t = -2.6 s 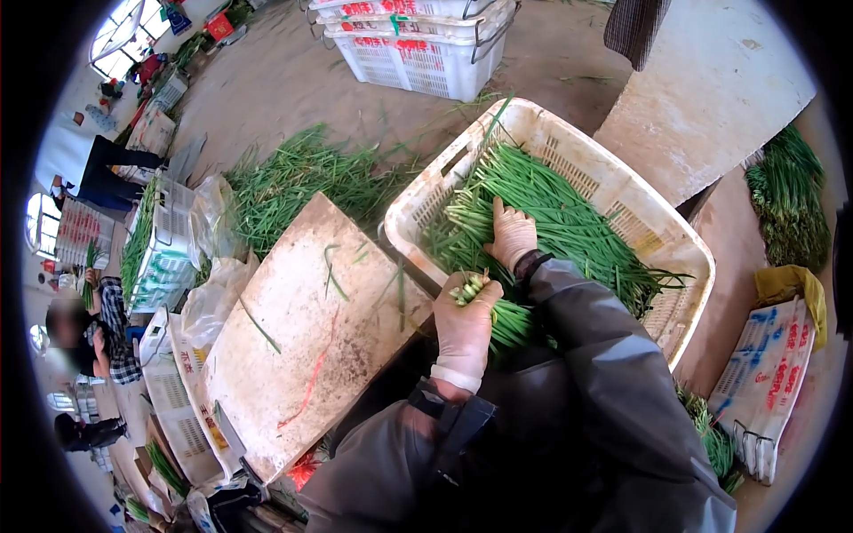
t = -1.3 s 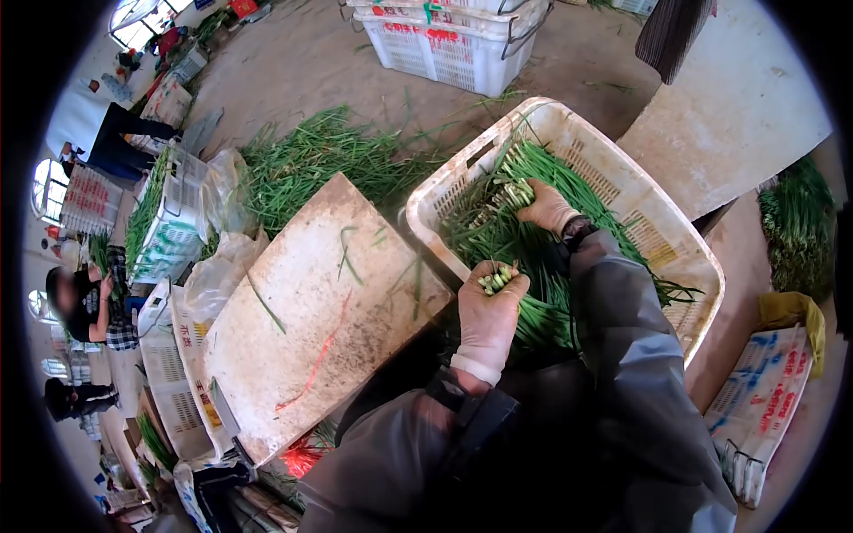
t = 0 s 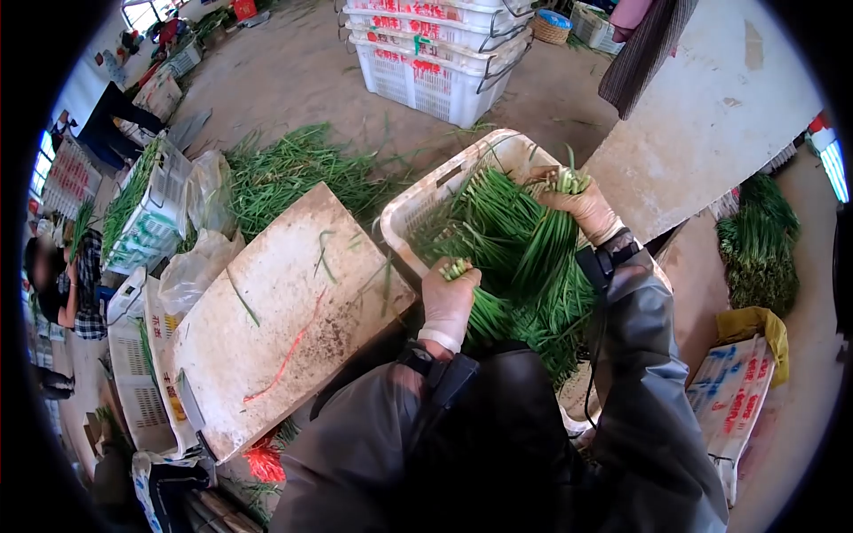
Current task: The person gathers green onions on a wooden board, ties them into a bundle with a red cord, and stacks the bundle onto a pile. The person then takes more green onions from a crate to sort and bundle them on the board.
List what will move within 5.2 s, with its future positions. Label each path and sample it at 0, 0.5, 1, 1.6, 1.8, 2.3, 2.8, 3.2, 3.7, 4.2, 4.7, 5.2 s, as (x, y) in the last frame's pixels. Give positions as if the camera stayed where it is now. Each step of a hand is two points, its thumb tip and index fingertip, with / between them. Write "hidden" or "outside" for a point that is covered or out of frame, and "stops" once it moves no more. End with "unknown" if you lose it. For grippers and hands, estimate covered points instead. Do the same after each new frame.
bunch of green onions: (533, 266) (496, 290) (489, 292) (500, 285) (504, 293) (582, 303) (629, 325) (570, 304) (191, 298) (353, 216) (200, 251) (298, 328)
red cord: (293, 348) (293, 348) (293, 348) (293, 348) (293, 348) (293, 348) (293, 348) (261, 385) (302, 362) (283, 357) (230, 369) (230, 369)
left hand: (476, 273)/(469, 264) (478, 263)/(472, 262) (469, 247)/(462, 241) (522, 273)/(476, 243) (481, 249)/(469, 243) (440, 254)/(446, 240) (351, 340)/(333, 314) (314, 386)/(275, 359) (317, 402)/(286, 369) (302, 398)/(273, 365) (260, 375)/(239, 357) (291, 385)/(317, 373)
right hand: (543, 201)/(536, 176) (494, 271)/(490, 256) (464, 299)/(475, 246) (485, 303)/(477, 272) (488, 311)/(486, 272) (616, 259)/(623, 237) (694, 261)/(701, 246) (649, 218)/(659, 186) (175, 176)/(184, 168) (336, 109)/(356, 81) (169, 172)/(160, 137) (323, 419)/(305, 418)

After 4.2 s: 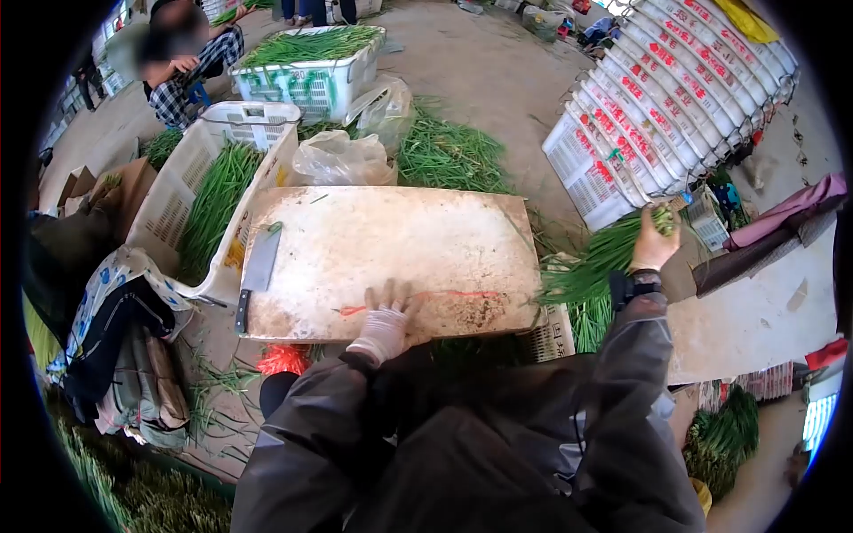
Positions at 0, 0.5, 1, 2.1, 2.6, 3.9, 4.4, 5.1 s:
bunch of green onions: (602, 256) (616, 219) (480, 286) (488, 299) (483, 292) (477, 290) (475, 294) (475, 298)
red cord: (424, 296) (367, 270) stops
left hand: (426, 339)/(421, 296) (435, 297)/(415, 269) (426, 322)/(446, 328) (476, 349)/(489, 350) (481, 354)/(470, 336) (455, 337)/(477, 338) (453, 334)/(471, 337) (470, 348)/(472, 342)
right hand: (649, 207)/(662, 204) (657, 186)/(674, 177) (450, 366)/(439, 357) (503, 341)/(493, 344) (487, 340)/(491, 329) (490, 330)/(491, 329) (478, 359)/(480, 362) (496, 352)/(494, 355)

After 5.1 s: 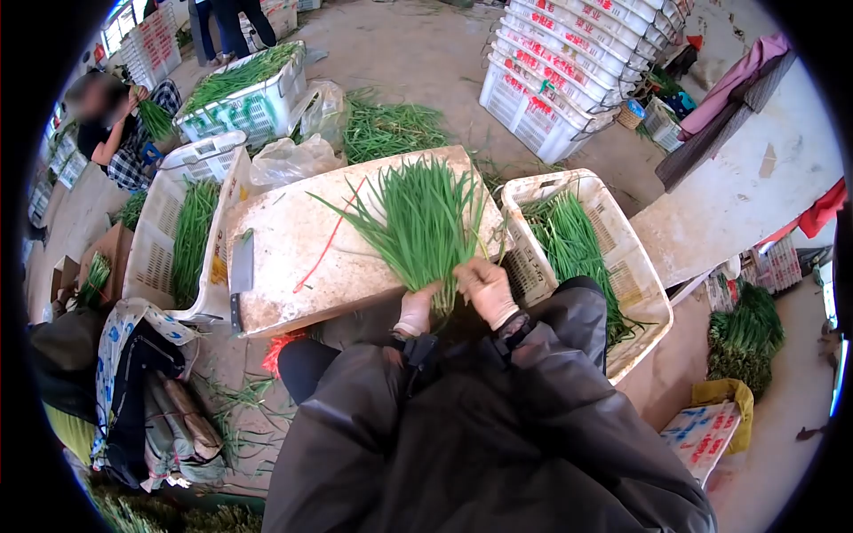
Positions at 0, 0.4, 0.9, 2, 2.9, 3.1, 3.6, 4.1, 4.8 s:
left hand: (439, 282)/(442, 277) (432, 274)/(426, 272) (442, 278)/(435, 268) (418, 285)/(428, 282) (421, 285)/(426, 283) (434, 287)/(428, 278) (430, 292)/(427, 285) (439, 286)/(433, 283) (406, 291)/(411, 294)
right hand: (457, 273)/(457, 276) (472, 286)/(478, 290) (446, 275)/(446, 256) (447, 284)/(445, 262) (444, 293)/(446, 281) (439, 294)/(445, 289) (468, 264)/(468, 265) (430, 314)/(432, 312) (439, 316)/(449, 330)

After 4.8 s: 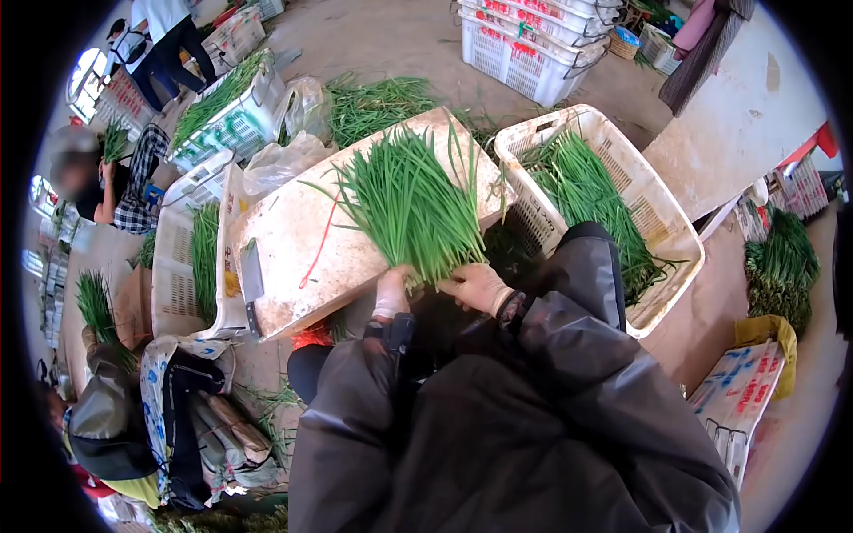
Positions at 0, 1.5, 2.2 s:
left hand: (406, 266)/(413, 268) (424, 272)/(423, 268) (421, 277)/(420, 274)
right hand: (437, 287)/(454, 299) (470, 251)/(473, 258) (461, 336)/(467, 332)

